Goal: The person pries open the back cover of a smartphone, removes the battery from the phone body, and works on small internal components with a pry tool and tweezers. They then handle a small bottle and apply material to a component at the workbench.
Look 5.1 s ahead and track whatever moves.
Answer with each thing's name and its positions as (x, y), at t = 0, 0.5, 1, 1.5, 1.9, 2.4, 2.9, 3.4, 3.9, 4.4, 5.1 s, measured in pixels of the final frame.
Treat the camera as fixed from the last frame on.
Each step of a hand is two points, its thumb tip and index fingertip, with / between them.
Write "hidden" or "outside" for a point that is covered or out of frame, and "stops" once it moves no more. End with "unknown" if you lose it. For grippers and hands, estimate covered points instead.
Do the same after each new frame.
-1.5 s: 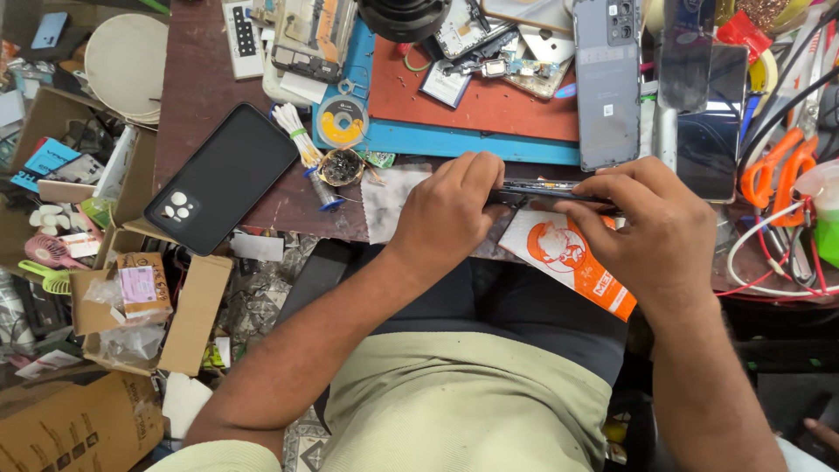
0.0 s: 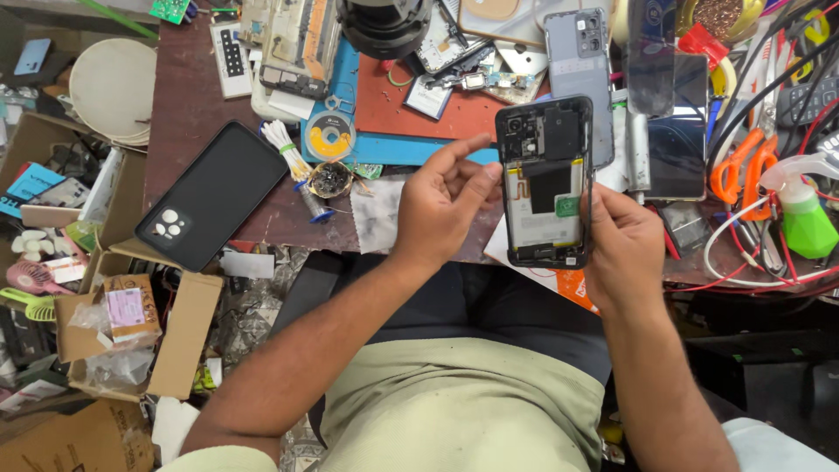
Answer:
opened smartphone body with battery: (545, 184) (532, 192) (523, 204) (522, 200) (541, 192) (530, 197) (531, 197) (537, 197) (533, 199) (545, 197) (540, 192)
black plastic phone midframe: (545, 164) (532, 175) (519, 190) (517, 189) (541, 179) (529, 183) (532, 181) (539, 180) (534, 185) (551, 182) (545, 177)
left hand: (492, 175)/(487, 142) (511, 200)/(485, 117) (503, 211)/(465, 150) (506, 208)/(465, 156) (503, 190)/(494, 133) (497, 180)/(483, 136) (496, 181)/(484, 132) (503, 201)/(486, 132) (496, 201)/(478, 132) (486, 188)/(476, 128) (497, 195)/(475, 148)
right hand: (592, 194)/(572, 180) (578, 207)/(566, 191) (570, 211)/(562, 197) (570, 206)/(562, 194) (588, 203)/(582, 187) (576, 209)/(570, 193) (576, 209)/(568, 192) (581, 209)/(576, 192) (570, 218)/(569, 200) (583, 208)/(567, 193) (580, 213)/(574, 192)

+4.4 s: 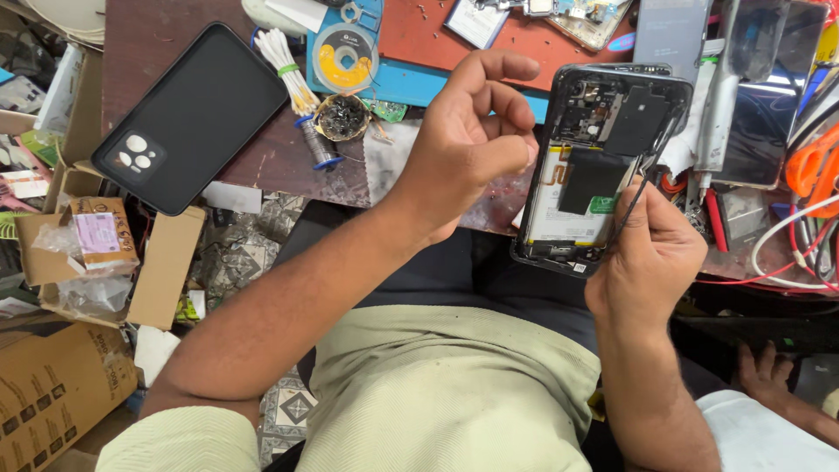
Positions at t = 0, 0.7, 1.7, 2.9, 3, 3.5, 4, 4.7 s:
opened smartphone body with battery: (594, 168) (594, 164) (600, 163) (605, 156) (607, 154) (574, 147) (560, 148) (553, 151)
black plastic phone midframe: (604, 151) (604, 146) (607, 147) (541, 162) (534, 159) (507, 154) stops
left hand: (534, 153)/(533, 74) (545, 162)/(526, 99) (547, 173)/(541, 77) (554, 170)/(533, 61) (540, 154)/(536, 60) (544, 138)/(528, 70) (538, 121)/(523, 77) (538, 107)/(536, 76)
right hand: (638, 187)/(620, 166) (635, 194)/(630, 167) (642, 193)/(636, 168) (643, 186)/(643, 166) (650, 180)/(644, 162) (614, 163)/(616, 135) (566, 131)/(580, 122) (557, 121)/(577, 111)

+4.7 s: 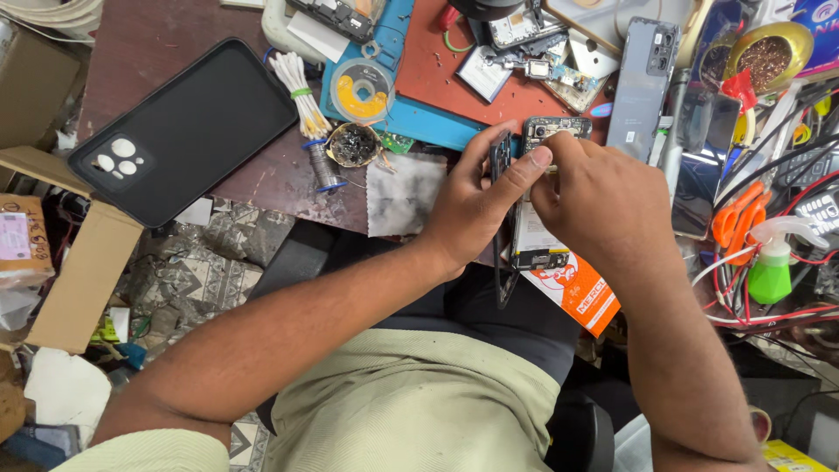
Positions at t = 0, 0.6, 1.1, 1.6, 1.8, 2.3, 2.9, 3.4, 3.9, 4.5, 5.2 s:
opened smartphone body with battery: (539, 197) (548, 193) (583, 193) (577, 190) (613, 187) (710, 179) (667, 195) (668, 207) (642, 225) (569, 267) (546, 335)
black plastic phone midframe: (502, 197) (493, 199) (500, 204) (488, 198) (482, 190) (479, 196) (366, 94) (384, 33) (395, 53) stops
orange and white packet: (574, 286) (574, 286) (574, 286) (574, 286) (574, 286) (574, 286) (574, 286) (574, 286) (574, 286) (520, 233) (530, 245)
left hand: (534, 159)/(525, 130) (518, 157)/(511, 132) (513, 151)/(523, 129) (500, 139)/(518, 117) (491, 130)/(510, 103) (497, 134)/(520, 107) (264, 50)/(313, 5) (406, 11)/outside (455, 106)/(430, 46) (491, 289)/(518, 224) (532, 341)/(558, 228)
right hand: (543, 171)/(560, 165) (547, 216)/(596, 200) (595, 221)/(625, 191) (595, 210)/(607, 179) (629, 204)/(642, 172) (699, 206)/(749, 184) (662, 233)/(690, 218) (678, 240)/(707, 212) (655, 250)/(677, 218) (592, 272)/(598, 236) (542, 306)/(498, 281)

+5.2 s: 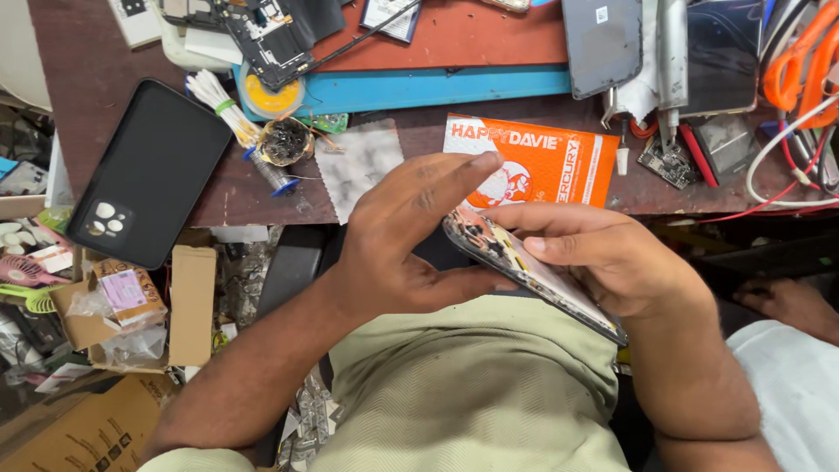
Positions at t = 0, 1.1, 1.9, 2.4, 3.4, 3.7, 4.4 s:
opened smartphone body with battery: (535, 275) (549, 170) (491, 168) (529, 169) (527, 164) (523, 166) (511, 170)
silver electric screwdriver: (673, 52) (673, 52) (673, 52) (673, 52) (673, 52) (673, 52) (720, 108)
left hand: (510, 286)/(485, 158) (411, 156)/(428, 130) (447, 158)/(442, 110) (443, 145)/(446, 132) (473, 156)/(460, 146) (469, 157)/(456, 146) (464, 154)/(452, 140)
right hand: (538, 242)/(491, 226) (588, 176)/(582, 119) (517, 146)/(497, 119) (615, 182)/(625, 174) (640, 194)/(667, 190) (681, 111)/(705, 94) (702, 162)/(680, 94)

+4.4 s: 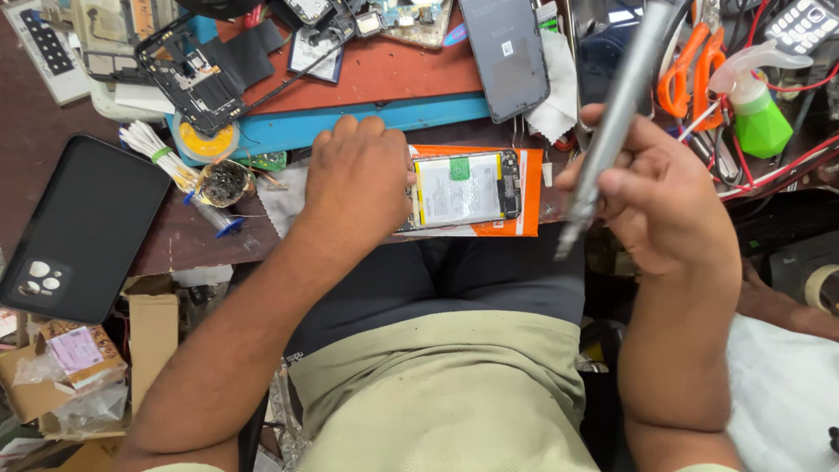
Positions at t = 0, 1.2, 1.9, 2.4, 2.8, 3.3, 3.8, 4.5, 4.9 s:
opened smartphone body with battery: (448, 190) (446, 186) (442, 181) (445, 192) (445, 192) (445, 192) (448, 184) (431, 185) (435, 184)
silver electric screwdriver: (617, 121) (643, 190) (643, 198) (670, 185) (645, 131) (588, 24) (576, 52) stops
left hand: (408, 179)/(395, 166) (496, 224)/(497, 212) (495, 216)/(498, 203) (395, 90)/(394, 65) (382, 79)/(377, 82) (464, 187)/(467, 163) (478, 242)/(480, 160) (478, 238)/(487, 163) (478, 238)/(487, 166)
right hand: (610, 169)/(587, 110) (633, 217)/(653, 170) (725, 231)/(702, 175) (759, 166)/(690, 161) (631, 129)/(643, 71) (579, 14)/outside (576, 176)/(580, 133) (536, 135)/(523, 104) (556, 148)/(569, 107)

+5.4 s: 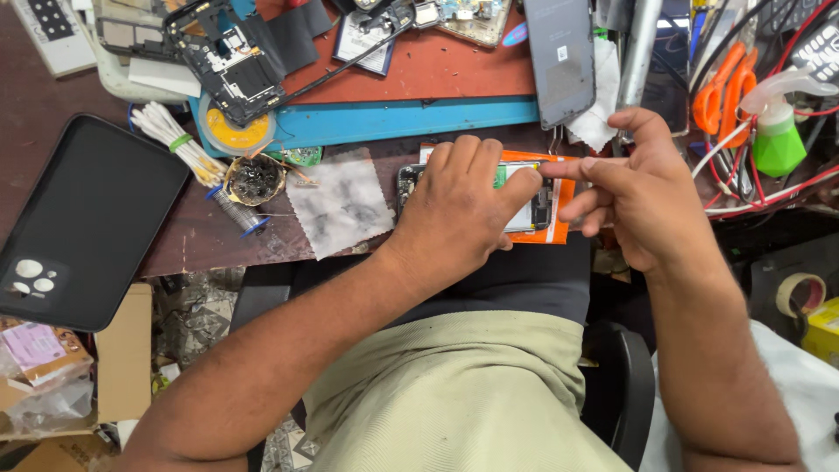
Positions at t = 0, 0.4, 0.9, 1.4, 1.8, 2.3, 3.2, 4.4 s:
opened smartphone body with battery: (496, 197) (501, 198) (505, 194) (526, 197) (531, 201) (525, 197) (515, 183) (503, 181)
small black phone speaker cover: (543, 201) (542, 195) (570, 214) (590, 212) (606, 197) stops
left hand: (508, 245)/(528, 181) (509, 243)/(524, 188) (507, 247)/(521, 181) (498, 250)/(519, 179) (496, 250)/(512, 182) (495, 250)/(510, 186) (498, 246)/(497, 199) (505, 229)/(524, 199)
right hand: (595, 160)/(609, 121) (578, 155)/(602, 124) (589, 192)/(613, 158) (582, 244)/(580, 242) (592, 227)/(598, 224) (528, 249)/(527, 229) (510, 289)/(523, 281) (522, 242)/(556, 197)

